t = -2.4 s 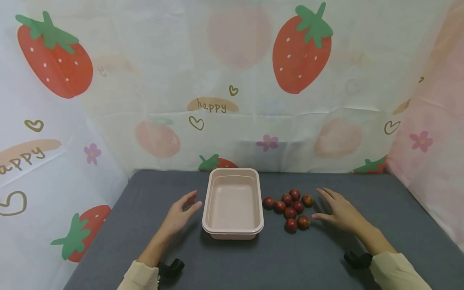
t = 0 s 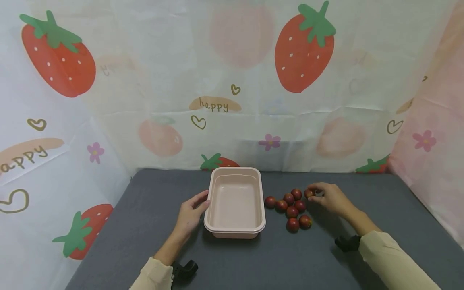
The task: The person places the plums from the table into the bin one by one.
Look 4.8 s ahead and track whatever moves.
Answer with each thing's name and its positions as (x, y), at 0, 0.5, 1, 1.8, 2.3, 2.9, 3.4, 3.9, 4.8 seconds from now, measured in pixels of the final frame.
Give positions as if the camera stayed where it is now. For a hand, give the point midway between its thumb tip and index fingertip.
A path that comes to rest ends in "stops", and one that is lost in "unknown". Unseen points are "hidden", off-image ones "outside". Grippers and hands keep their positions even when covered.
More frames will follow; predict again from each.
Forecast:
red-orange plum: (309, 194) (300, 182) (279, 169) (244, 167) (229, 173) (224, 184) (225, 192) (222, 201) (222, 201)
right hand: (300, 190) (291, 179) (271, 168) (238, 167) (224, 173) (222, 184) (220, 181) (221, 181) (252, 180)

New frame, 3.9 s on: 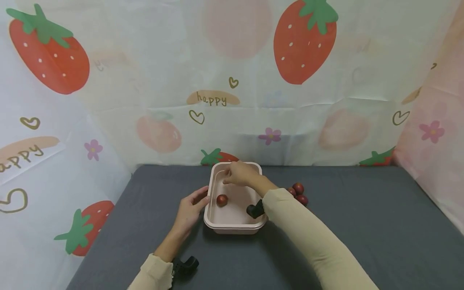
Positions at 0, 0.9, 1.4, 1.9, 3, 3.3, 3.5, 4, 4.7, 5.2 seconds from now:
red plum with yellow patch: (307, 217) (307, 217) (307, 217) (307, 217) (306, 217) (306, 218) (307, 217) (308, 214) (308, 207) (305, 200)
right hand: (222, 177) (252, 176) (278, 187) (295, 202) (296, 211) (296, 211) (297, 210) (299, 208) (299, 201) (296, 194)

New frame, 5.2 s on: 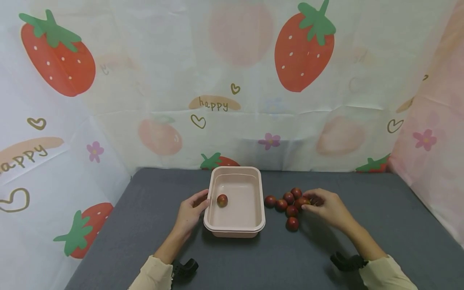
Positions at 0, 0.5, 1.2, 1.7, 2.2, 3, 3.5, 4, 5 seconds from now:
red plum with yellow patch: (304, 203) (298, 192) (292, 174) (286, 171) (278, 168) (256, 166) (245, 168) (234, 171) (223, 180)
right hand: (295, 198) (290, 188) (284, 172) (279, 168) (270, 166) (251, 164) (240, 166) (229, 169) (220, 178)

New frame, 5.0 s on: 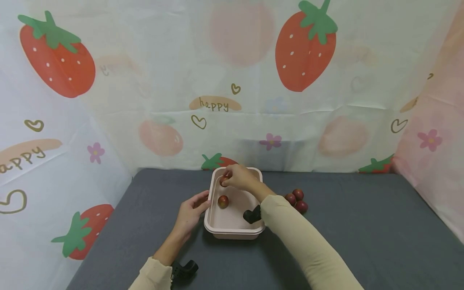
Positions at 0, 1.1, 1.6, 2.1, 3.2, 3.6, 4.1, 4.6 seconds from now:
red plum with yellow patch: (223, 181) (222, 191) stops
right hand: (221, 179) (223, 181) (225, 177) (251, 171) (290, 184) (290, 188) stops

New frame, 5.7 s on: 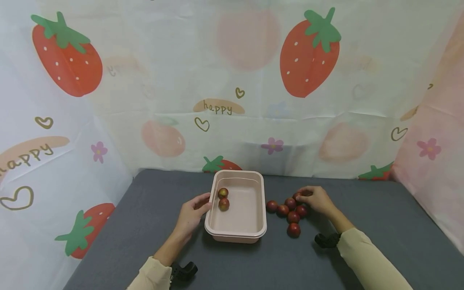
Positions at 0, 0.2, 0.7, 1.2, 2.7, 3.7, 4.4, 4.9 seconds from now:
dark red plum: (299, 197) (299, 195) (297, 189) (292, 185) (264, 177) (247, 178) (238, 181) (235, 184)
right hand: (289, 192) (290, 190) (290, 184) (284, 179) (259, 174) (242, 174) (234, 176) (230, 180)

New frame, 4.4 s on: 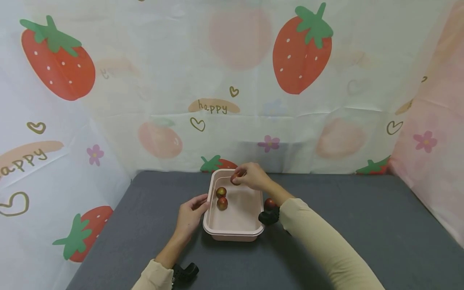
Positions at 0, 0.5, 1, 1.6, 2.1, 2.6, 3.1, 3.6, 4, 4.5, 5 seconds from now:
dark red plum: (235, 180) (232, 183) (232, 187) (233, 194) stops
right hand: (231, 175) (227, 179) (227, 184) (228, 184) (229, 172) (249, 169) (274, 187) (283, 206) (286, 216) (284, 221) (284, 222)

